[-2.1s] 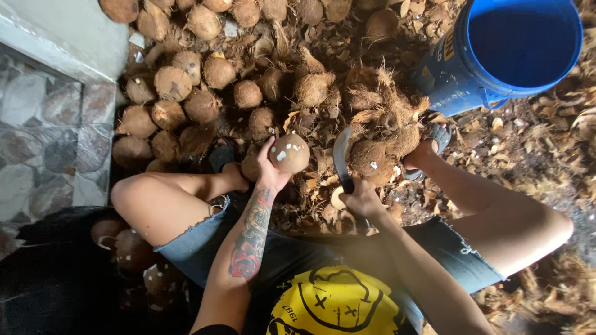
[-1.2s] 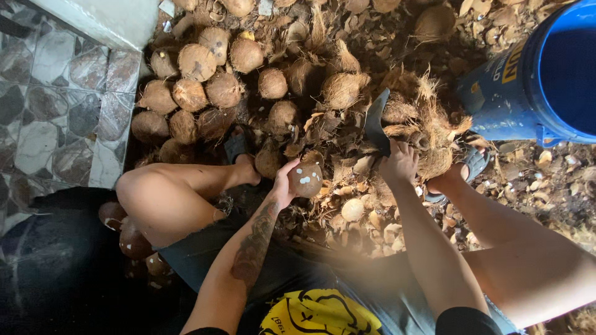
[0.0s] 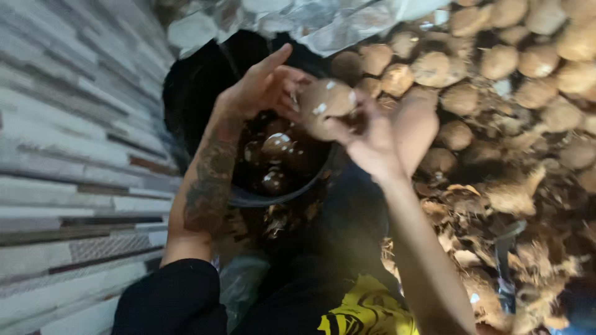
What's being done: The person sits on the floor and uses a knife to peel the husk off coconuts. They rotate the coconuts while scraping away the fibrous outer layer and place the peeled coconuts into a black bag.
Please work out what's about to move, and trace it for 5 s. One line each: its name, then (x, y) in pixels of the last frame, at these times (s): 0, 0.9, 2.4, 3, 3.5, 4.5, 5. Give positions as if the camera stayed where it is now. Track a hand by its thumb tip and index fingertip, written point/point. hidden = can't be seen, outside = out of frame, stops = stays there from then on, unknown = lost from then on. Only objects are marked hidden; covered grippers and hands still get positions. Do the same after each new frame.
smooth peeled coconut with white spots: (327, 107) (277, 182) hidden hidden hidden hidden hidden
brown fibrous coconut: hidden hidden (406, 170) (436, 178) (515, 258) (507, 230) (481, 211)
left hand: (289, 57)/(320, 92) (265, 134)/(276, 178) (388, 184)/(387, 166) (425, 196)/(419, 159) (454, 258)/(496, 212) (488, 224)/(502, 219) (455, 194)/(461, 198)
right hand: (330, 127)/(347, 100) (293, 186)/(299, 186) (523, 302)/(518, 296) (507, 281)/(495, 272) (558, 262)/(530, 245) outside (591, 318)/outside

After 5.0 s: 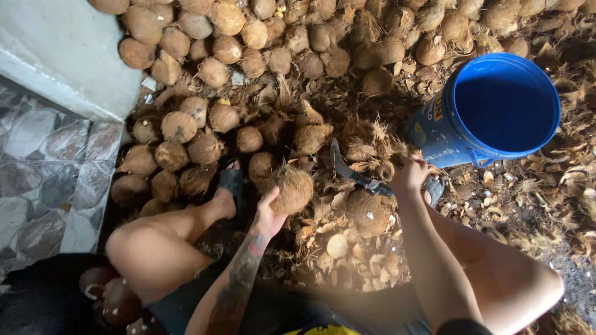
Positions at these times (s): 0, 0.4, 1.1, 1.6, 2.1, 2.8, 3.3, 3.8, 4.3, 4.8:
curved knife with black handle: (349, 173) (345, 167) (351, 176) (357, 193) (322, 251) (325, 230) (314, 244) (315, 225) (314, 227) (312, 241)
brown fibrous coconut: (292, 189) (289, 191) (308, 205) (290, 203) (277, 199) (282, 202) (282, 204) (283, 204) (285, 205) (281, 208)
left hand: (277, 188)/(287, 181) (280, 190)/(282, 180) (286, 189)/(303, 188) (274, 187)/(292, 189) (259, 193)/(275, 191) (258, 197)/(272, 192) (263, 198)/(279, 191) (261, 198)/(277, 191) (266, 197)/(278, 194) (263, 191)/(277, 187)
right hand: (404, 158)/(414, 159) (357, 200)/(365, 182) (343, 217)/(341, 215) (318, 252)/(325, 250) (316, 272)/(315, 271) (321, 279)/(323, 278) (318, 294)/(325, 309) (320, 285)/(321, 280) (319, 281)/(321, 280) (327, 300)/(326, 297)

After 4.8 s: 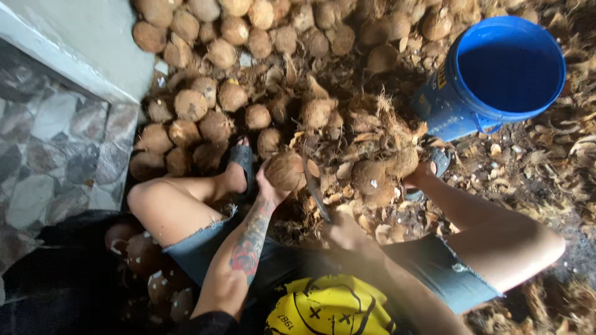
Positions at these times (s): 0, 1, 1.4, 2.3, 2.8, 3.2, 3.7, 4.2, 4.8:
curved knife with black handle: (314, 190) (341, 170) (352, 162) (327, 193) (361, 198) (398, 203) (393, 194) (365, 182) (369, 179)
left hand: (268, 154)/(282, 152) (272, 155)/(292, 161) (266, 154)/(284, 149) (265, 155)/(283, 151) (267, 157)/(280, 154) (279, 157)/(290, 157) (280, 157)/(291, 159) (280, 157)/(289, 160) (271, 158)/(290, 164)
right hand: (329, 240)/(327, 237) (328, 235)/(329, 224) (336, 226)/(346, 216) (329, 235)/(329, 235) (332, 233)/(330, 239) (335, 217)/(338, 223) (340, 221)/(339, 226) (339, 228)/(341, 231) (335, 235)/(338, 232)

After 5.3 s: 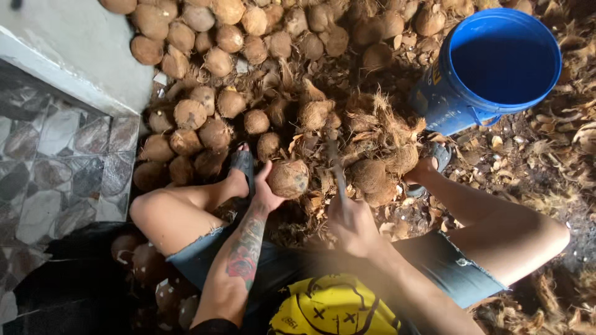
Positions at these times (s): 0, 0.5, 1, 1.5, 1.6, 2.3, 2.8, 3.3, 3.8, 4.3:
curved knife with black handle: (337, 172) (336, 177) (332, 177) (336, 192) (351, 173) (313, 193) (312, 211) (308, 202) (333, 193) (326, 196)
left hand: (269, 158)/(287, 161) (273, 161)/(286, 164) (267, 155)/(283, 157) (262, 160)/(278, 158) (265, 159)/(279, 156) (258, 166)/(274, 160) (271, 158)/(282, 160) (264, 161)/(282, 162) (258, 159)/(283, 158) (279, 157)/(290, 158)
right hand: (334, 228)/(333, 224) (335, 222)/(341, 227) (332, 230)/(330, 228) (327, 232)/(331, 234) (334, 227)/(332, 229) (327, 231)/(323, 223) (330, 245)/(336, 232) (330, 247)/(333, 231) (336, 240)/(341, 238) (326, 231)/(329, 231)

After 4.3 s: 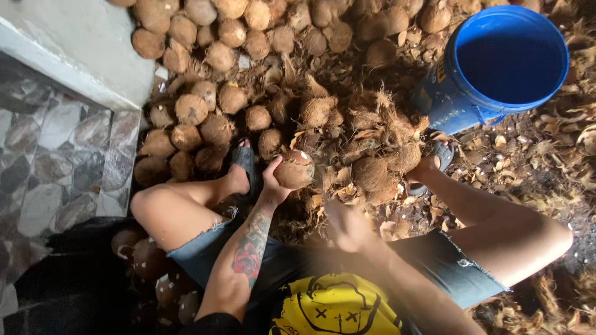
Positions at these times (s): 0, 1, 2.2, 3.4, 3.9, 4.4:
curved knife with black handle: (328, 195) (317, 187) (337, 196) (344, 177) (336, 193) (331, 180)
right hand: (328, 230)/(331, 230) (326, 233)/(329, 236) (324, 218)/(329, 225) (336, 223)/(338, 225) (332, 231)/(334, 232) (331, 223)/(333, 212)

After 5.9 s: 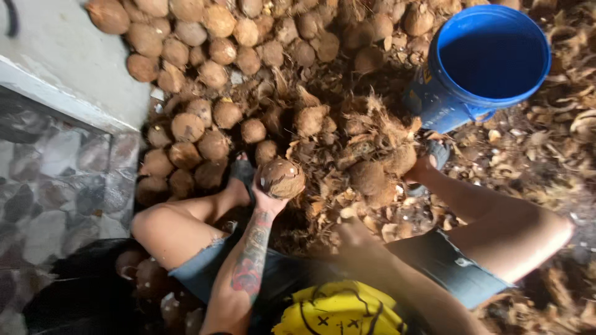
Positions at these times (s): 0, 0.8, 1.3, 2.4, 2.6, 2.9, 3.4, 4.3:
curved knife with black handle: hidden (347, 161) (310, 200) (317, 198) (325, 178) (330, 211) (324, 206) (333, 181)
brown fibrous coconut: (281, 179) (284, 174) (289, 182) (289, 181) (286, 177) (291, 181) stops
left hand: (260, 172)/(276, 170) (258, 167)/(276, 164) (281, 168)/(291, 170) (277, 166)/(291, 170) (267, 166)/(284, 166) (278, 166)/(289, 172) (279, 171)/(283, 179) (280, 168)/(292, 175)
right hand: (330, 243)/(333, 242) (329, 231)/(328, 221) (317, 238)/(318, 225) (328, 240)/(326, 229) (329, 224)/(329, 227) (330, 236)/(330, 233) (331, 238)/(332, 235) (333, 229)/(336, 222)

